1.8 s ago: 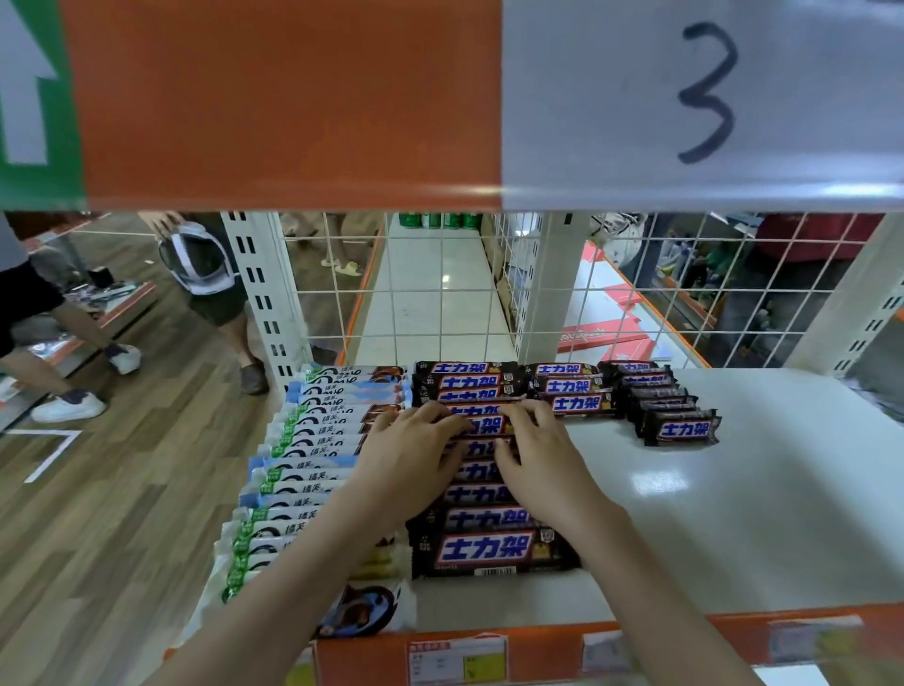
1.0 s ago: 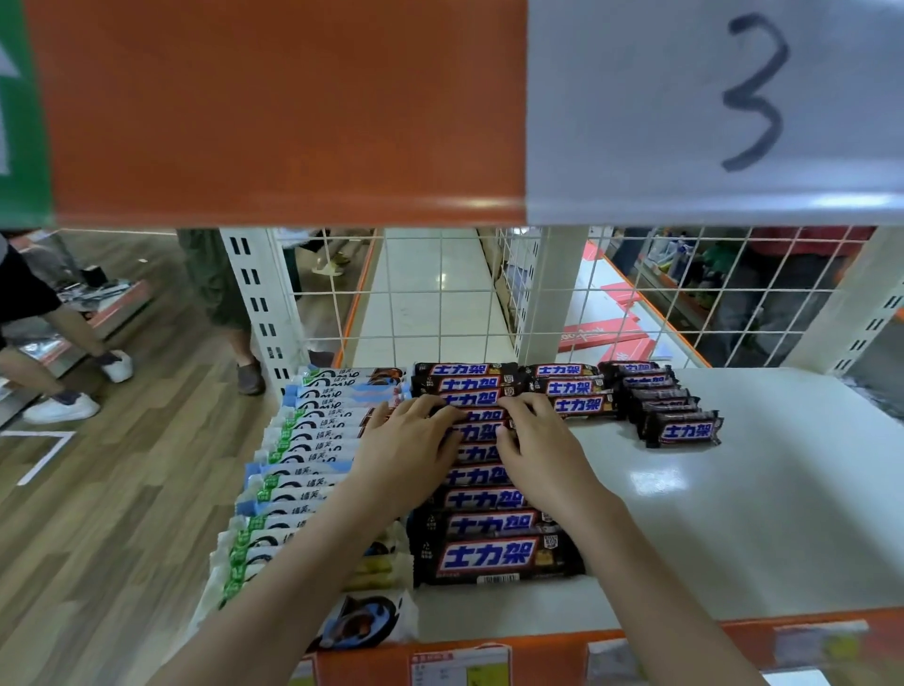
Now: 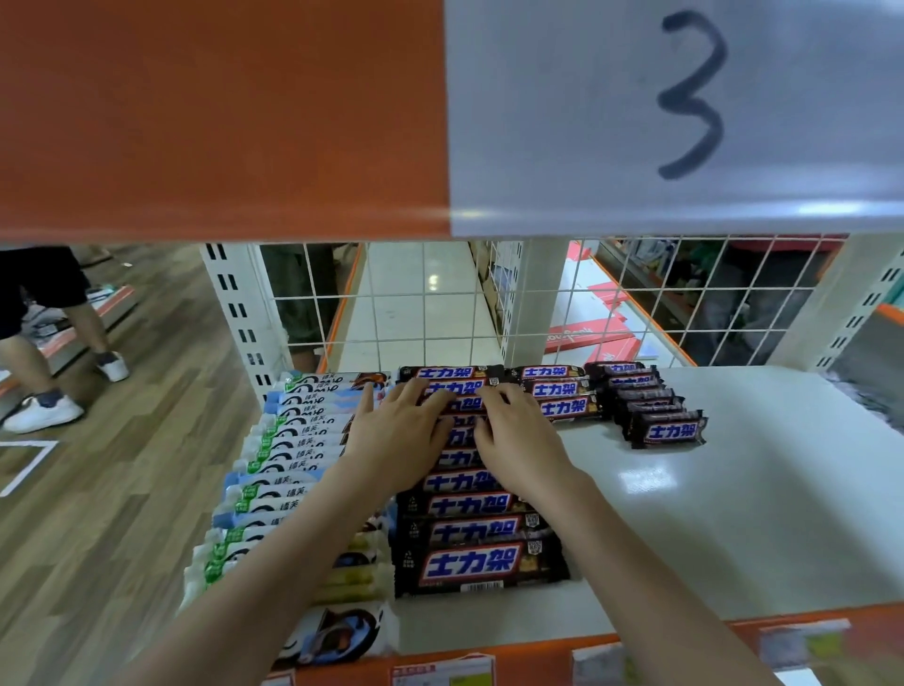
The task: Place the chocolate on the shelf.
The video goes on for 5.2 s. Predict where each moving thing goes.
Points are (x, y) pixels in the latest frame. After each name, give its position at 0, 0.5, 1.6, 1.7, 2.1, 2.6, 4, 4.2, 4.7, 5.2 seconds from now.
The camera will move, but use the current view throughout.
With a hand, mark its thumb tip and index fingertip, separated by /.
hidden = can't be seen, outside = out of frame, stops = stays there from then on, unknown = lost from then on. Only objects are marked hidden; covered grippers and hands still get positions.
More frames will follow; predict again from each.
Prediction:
left hand: (451, 410)/(452, 381) (445, 406)/(444, 378) (570, 435)/(570, 392) (575, 427)/(564, 385) (560, 414)/(567, 384) (563, 417)/(558, 372) (565, 414)/(553, 374) (557, 413)/(553, 374) (560, 415)/(553, 375) (612, 427)/(596, 385)
right hand: (475, 412)/(477, 381) (464, 407)/(464, 377) (583, 410)/(566, 380) (584, 419)/(567, 387) (585, 425)/(571, 392) (577, 408)/(566, 372) (576, 388)/(565, 363) (562, 389)/(548, 369) (564, 392)/(550, 376) (667, 382)/(653, 364)

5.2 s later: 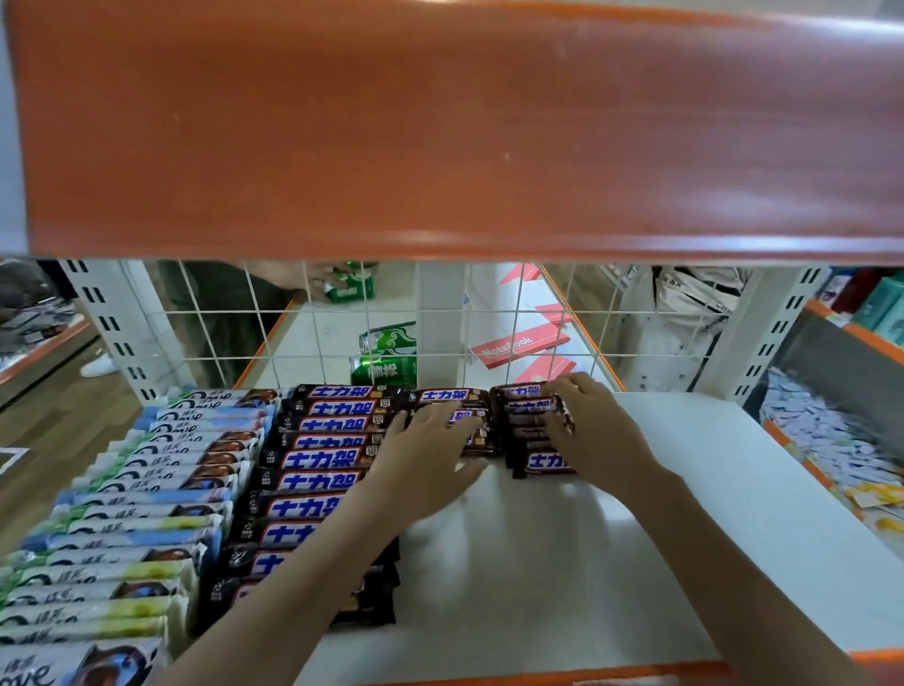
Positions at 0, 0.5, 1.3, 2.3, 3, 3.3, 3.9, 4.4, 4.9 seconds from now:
small Snickers bar: (544, 463) (558, 461) (561, 472) (567, 509) stops
small Snickers bar: (537, 444) (561, 444) (562, 447) (565, 464) (572, 469) stops
small Snickers bar: (531, 431) (558, 428) (557, 434) (546, 443) (533, 444) (533, 446) (533, 449) (545, 450) hidden
left hand: (484, 454)/(481, 409) (540, 465)/(545, 424) (548, 472)/(539, 433) (543, 459)/(531, 429) (501, 448)/(511, 402) (499, 453)/(519, 415) (503, 447)/(516, 410) (516, 438)/(519, 399) (531, 422)/(524, 386)
right hand: (551, 408)/(543, 388) (565, 443)/(557, 430) (564, 445)/(562, 433) (555, 440)/(547, 429) (542, 431)/(527, 404) (539, 433)/(527, 404) (537, 435)/(529, 405) (557, 415)/(546, 390) (541, 419)/(525, 388)

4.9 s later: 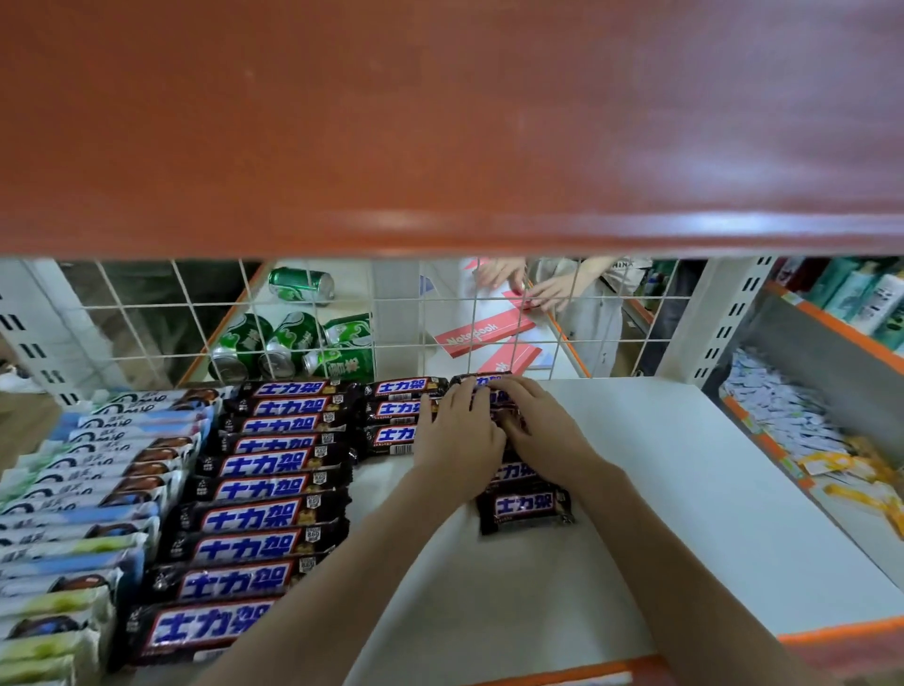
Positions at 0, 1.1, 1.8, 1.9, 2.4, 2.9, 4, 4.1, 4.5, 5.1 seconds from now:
left hand: (491, 414)/(485, 377) (490, 411)/(481, 380) (521, 469)/(506, 412) (524, 472)/(509, 412) (425, 423)/(424, 379) (422, 424)/(423, 390) (263, 472)/(277, 432) (266, 473)/(277, 432) (251, 462)/(272, 427) (277, 509)/(285, 459)
right hand: (502, 410)/(486, 379) (507, 411)/(496, 384) (517, 453)/(506, 415) (516, 453)/(507, 416) (464, 414)/(451, 383) (439, 434)/(427, 395) (288, 476)/(303, 430) (288, 476)/(304, 432) (288, 476)/(306, 426) (273, 511)/(283, 468)

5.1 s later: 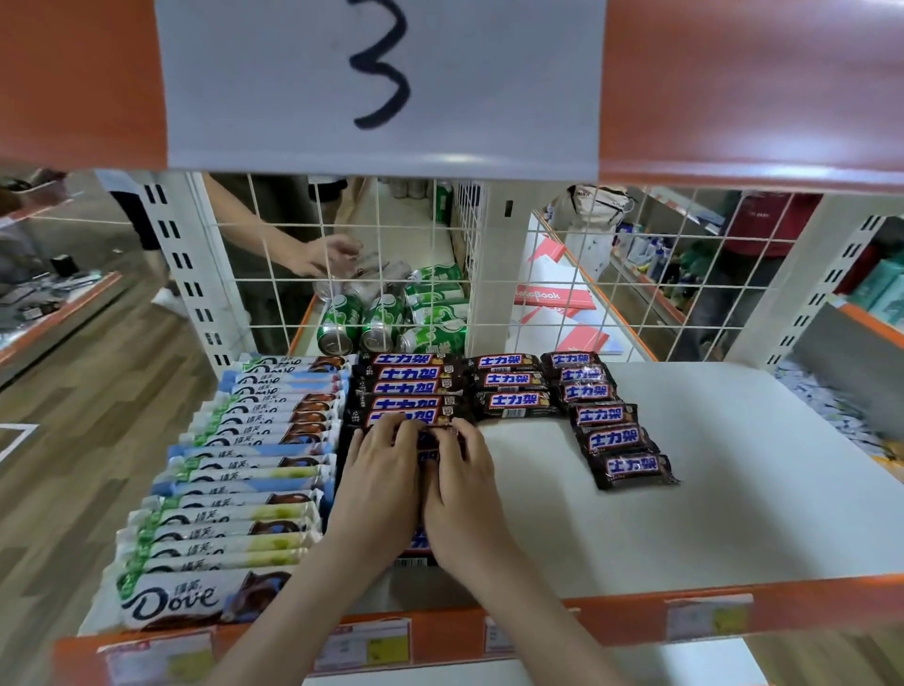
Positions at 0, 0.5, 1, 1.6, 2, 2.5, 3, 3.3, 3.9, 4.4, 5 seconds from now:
left hand: (424, 454)/(425, 413) (403, 389)/(408, 366) (398, 404)/(401, 367) (406, 379)/(405, 355) (417, 426)/(422, 383) (432, 472)/(428, 417) (319, 440)/(329, 405) (282, 484)/(292, 434) (191, 457)/(217, 425) (191, 454)/(218, 419) (206, 432)/(229, 400)
right hand: (427, 454)/(425, 421) (423, 395)/(427, 359) (414, 400)/(421, 363) (424, 379)/(434, 357) (440, 423)/(445, 386) (438, 454)/(434, 417) (333, 471)/(327, 422) (277, 501)/(268, 440) (271, 483)/(257, 437) (265, 484)/(259, 440) (273, 450)/(286, 402)

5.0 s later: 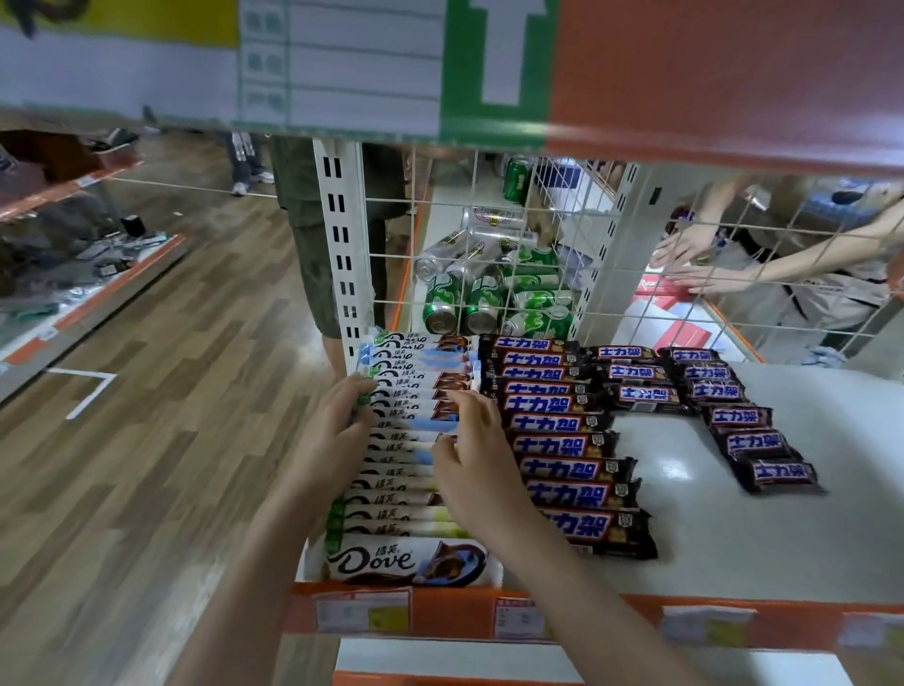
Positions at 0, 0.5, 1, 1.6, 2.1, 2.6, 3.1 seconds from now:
left hand: (366, 403)/(380, 373) (425, 379)/(434, 360) (509, 423)/(516, 382) (558, 461)/(558, 398) (577, 458)/(571, 397) (571, 458)/(573, 398) (579, 479)/(574, 415)
right hand: (437, 426)/(442, 380) (437, 420)/(440, 365) (524, 452)/(526, 384) (557, 467)/(569, 401) (585, 448)/(583, 403) (580, 470)/(581, 409) (587, 474)/(578, 414)

